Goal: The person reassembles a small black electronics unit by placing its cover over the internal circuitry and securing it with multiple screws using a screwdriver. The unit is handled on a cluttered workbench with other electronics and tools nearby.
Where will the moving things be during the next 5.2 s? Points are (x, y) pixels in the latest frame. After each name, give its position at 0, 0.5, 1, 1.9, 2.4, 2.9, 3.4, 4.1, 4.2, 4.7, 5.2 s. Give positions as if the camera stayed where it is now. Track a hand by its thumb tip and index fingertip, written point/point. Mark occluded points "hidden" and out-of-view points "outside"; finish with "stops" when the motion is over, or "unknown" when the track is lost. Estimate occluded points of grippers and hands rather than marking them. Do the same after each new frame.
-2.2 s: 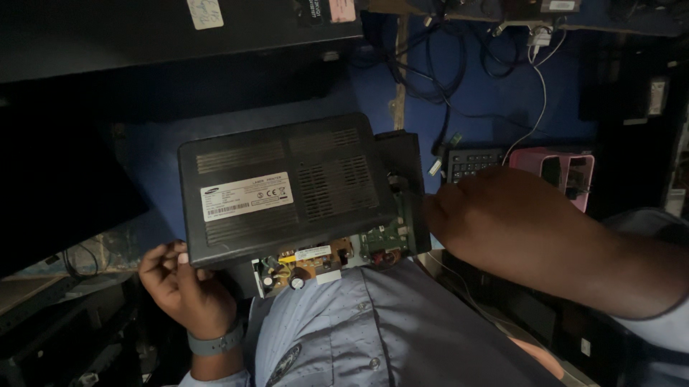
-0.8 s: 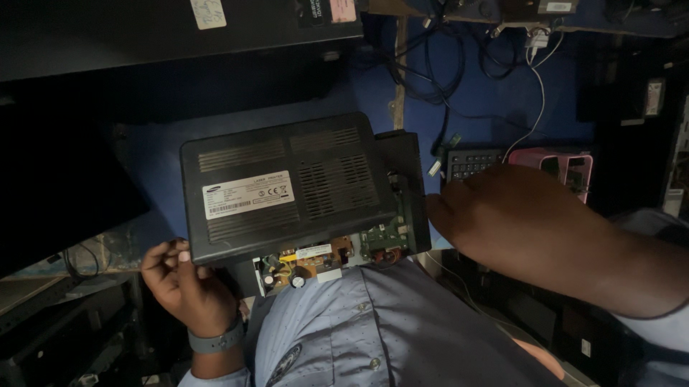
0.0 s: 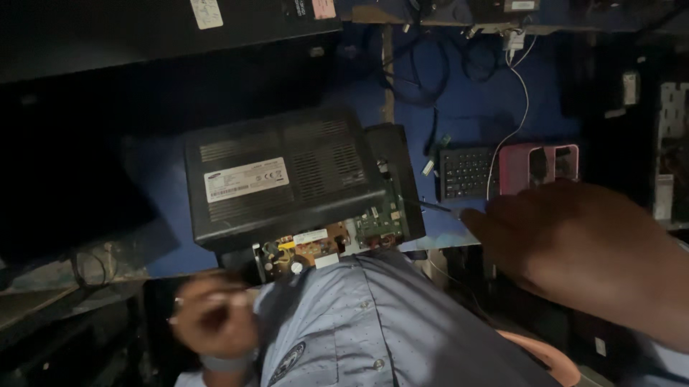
green-handled screwdriver: (461, 214) (499, 288) (495, 312) (425, 309) (420, 316) (440, 305) (459, 290) (531, 242) (521, 232) (435, 210) (417, 202)
small metal screw: hidden hidden hidden (363, 294) (357, 305) (378, 291) (402, 279) (422, 224) (417, 218) hidden hidden
left hand: (239, 288)/(222, 288) (393, 270)/(405, 251) (394, 273)/(402, 259) (354, 294)/(360, 282) (352, 308)/(359, 297) (383, 296)/(388, 278) (410, 286)/(416, 267) (273, 300)/(256, 291) (232, 301)/(209, 297) (223, 288)/(200, 289) (227, 286)/(203, 287)
right hand: (507, 248)/(475, 215) (560, 348)/(528, 300) (533, 358)/(519, 321) (435, 322)/(430, 307) (433, 325)/(422, 310) (451, 313)/(443, 302) (473, 296)/(463, 281) (561, 263)/(556, 233) (554, 252)/(549, 225) (486, 222)/(470, 213) (469, 213)/(450, 199)

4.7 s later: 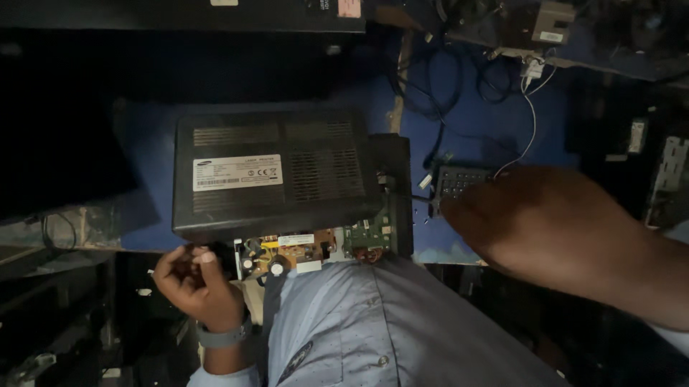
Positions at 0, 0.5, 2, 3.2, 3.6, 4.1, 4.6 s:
green-handled screwdriver: (433, 201) (416, 190) hidden hidden hidden (437, 204) (441, 200)
left hand: (205, 252)/(180, 249) (209, 250)/(184, 246) (210, 248)/(185, 245) (369, 257)/(368, 237) (427, 204)/(419, 196) (434, 220)/(430, 199) (437, 219)/(436, 197)
right hand: (481, 219)/(467, 208) (466, 207)/(450, 191) (450, 205)/(428, 191) (415, 195)/(421, 172) (437, 208)/(440, 170) (427, 223)/(461, 189) (416, 212)/(453, 182)

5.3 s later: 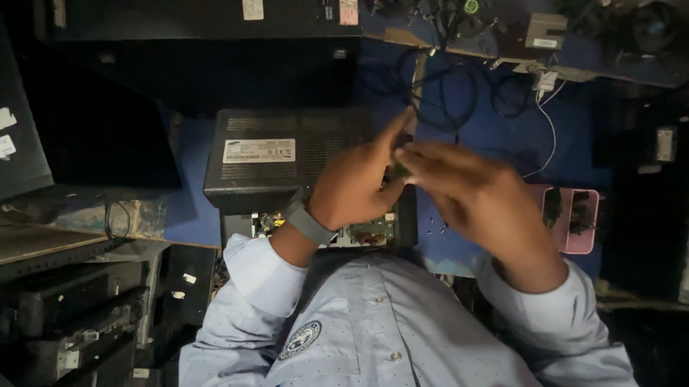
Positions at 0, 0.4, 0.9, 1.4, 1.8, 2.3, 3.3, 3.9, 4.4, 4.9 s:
green-handled screwdriver: (401, 168) (409, 174) (411, 166) (407, 163) (404, 158) (395, 131) hidden hidden (418, 113) (442, 152)
left hand: (404, 181)/(409, 130) (420, 185)/(416, 129) (409, 181)/(410, 110) (404, 170)/(406, 109) (394, 169)/(394, 105) (397, 163)/(384, 109) (375, 152)/(370, 127) (372, 147)/(369, 124) (367, 136)/(363, 115) (366, 139)/(363, 115)
right hand: (402, 188)/(412, 151) (415, 192)/(417, 156) (412, 192)/(426, 151) (406, 188)/(413, 143) (392, 167)/(409, 143) (389, 157)/(405, 158) (408, 108)/(404, 107) (376, 123)/(367, 114) (420, 120)/(421, 107) (480, 164)/(470, 133)

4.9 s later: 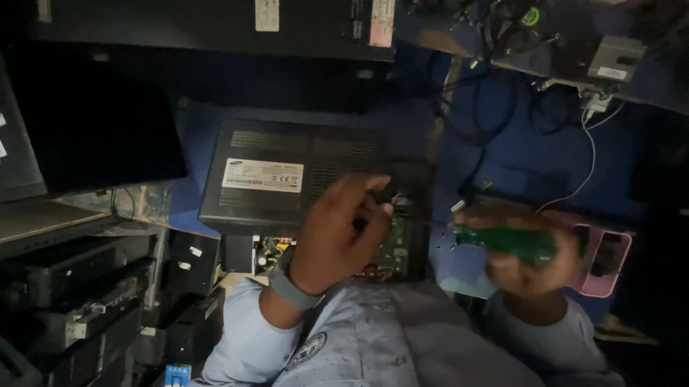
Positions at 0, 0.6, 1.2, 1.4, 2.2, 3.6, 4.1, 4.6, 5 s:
black vented plastic cover with white label: (295, 181) (295, 181) (295, 181) (295, 181) (295, 181) (295, 181) (295, 181) (295, 181) (248, 131)
green-handled screwdriver: (474, 233) (427, 228) (423, 231) (424, 232) (422, 234) (415, 256) (417, 258) (468, 355) (368, 196)
left hand: (386, 208)/(386, 179) (381, 219)/(383, 184) (379, 223)/(379, 190) (379, 223)/(378, 191) (379, 224)/(377, 192) (405, 265)/(397, 250) (399, 263)/(409, 245) (269, 228)/(253, 204) (184, 158)/(152, 132)
right hand: (517, 257)/(513, 225) (422, 233)/(432, 220) (427, 236)/(439, 213) (425, 238)/(435, 212) (421, 239)/(426, 223) (402, 268)/(422, 243) (390, 267)/(417, 251) (503, 359)/(510, 339) (326, 193)/(344, 171)

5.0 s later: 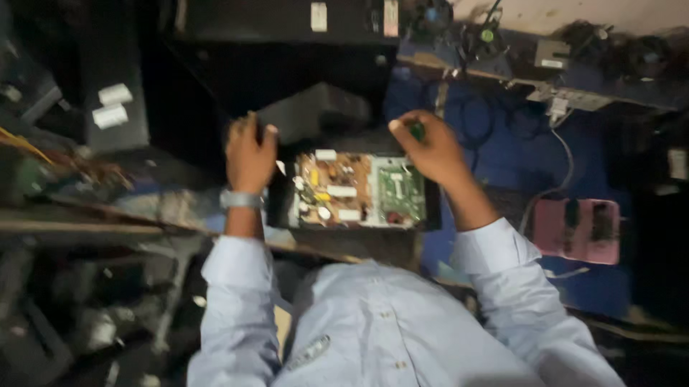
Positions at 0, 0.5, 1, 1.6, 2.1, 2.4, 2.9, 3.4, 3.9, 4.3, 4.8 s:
black vented plastic cover with white label: (321, 116) (303, 132) (324, 145) (357, 174) (352, 179) (358, 180) (357, 180) (361, 181) (361, 181) (367, 177) (367, 177)
green-handled screwdriver: (416, 131) (382, 155) (412, 177) (439, 190) (439, 192) (439, 194) (437, 195) (453, 200) (446, 199) (494, 249) (511, 295)
left hand: (274, 135)/(253, 118) (273, 143)/(254, 128) (237, 191)/(229, 169) (287, 213)/(286, 200) (288, 209)/(284, 192) (290, 204)/(285, 189) (307, 212)/(290, 183) (304, 213)/(279, 176) (305, 212)/(286, 177) (337, 237)/(335, 223) (442, 245)/(449, 229)
right hand: (389, 126)/(396, 120) (347, 93)/(355, 130) (395, 148)/(400, 113) (414, 184)/(427, 156) (415, 179)/(427, 162) (418, 183)/(434, 170) (418, 186)/(426, 184) (435, 186)/(442, 192) (429, 190)/(434, 192) (503, 231)/(502, 231) (500, 288)/(507, 286)

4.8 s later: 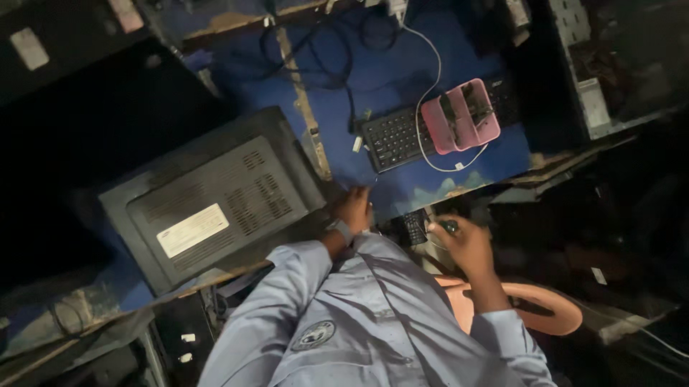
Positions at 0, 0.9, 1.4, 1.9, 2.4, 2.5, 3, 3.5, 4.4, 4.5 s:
green-handled screwdriver: (444, 226) (449, 204) (426, 202) (403, 234) (395, 240) (395, 240) (398, 239) (398, 237) (393, 243) (393, 242)
left hand: (372, 202)/(370, 185) (386, 215)/(384, 209) (366, 249)/(374, 233) (308, 248)/(311, 236) (309, 253)/(315, 239) (309, 253)/(315, 240) (311, 250)/(317, 239) (314, 248)/(321, 238) (311, 255)/(308, 236) (309, 254)/(306, 234)
right hand: (431, 226)/(437, 218) (437, 204)/(438, 196) (436, 198)/(435, 190) (439, 233)/(430, 221) (430, 239)/(418, 230) (430, 238)/(418, 229) (433, 238)/(421, 229) (436, 234)/(422, 225) (414, 251)/(410, 235) (416, 250)/(412, 234)

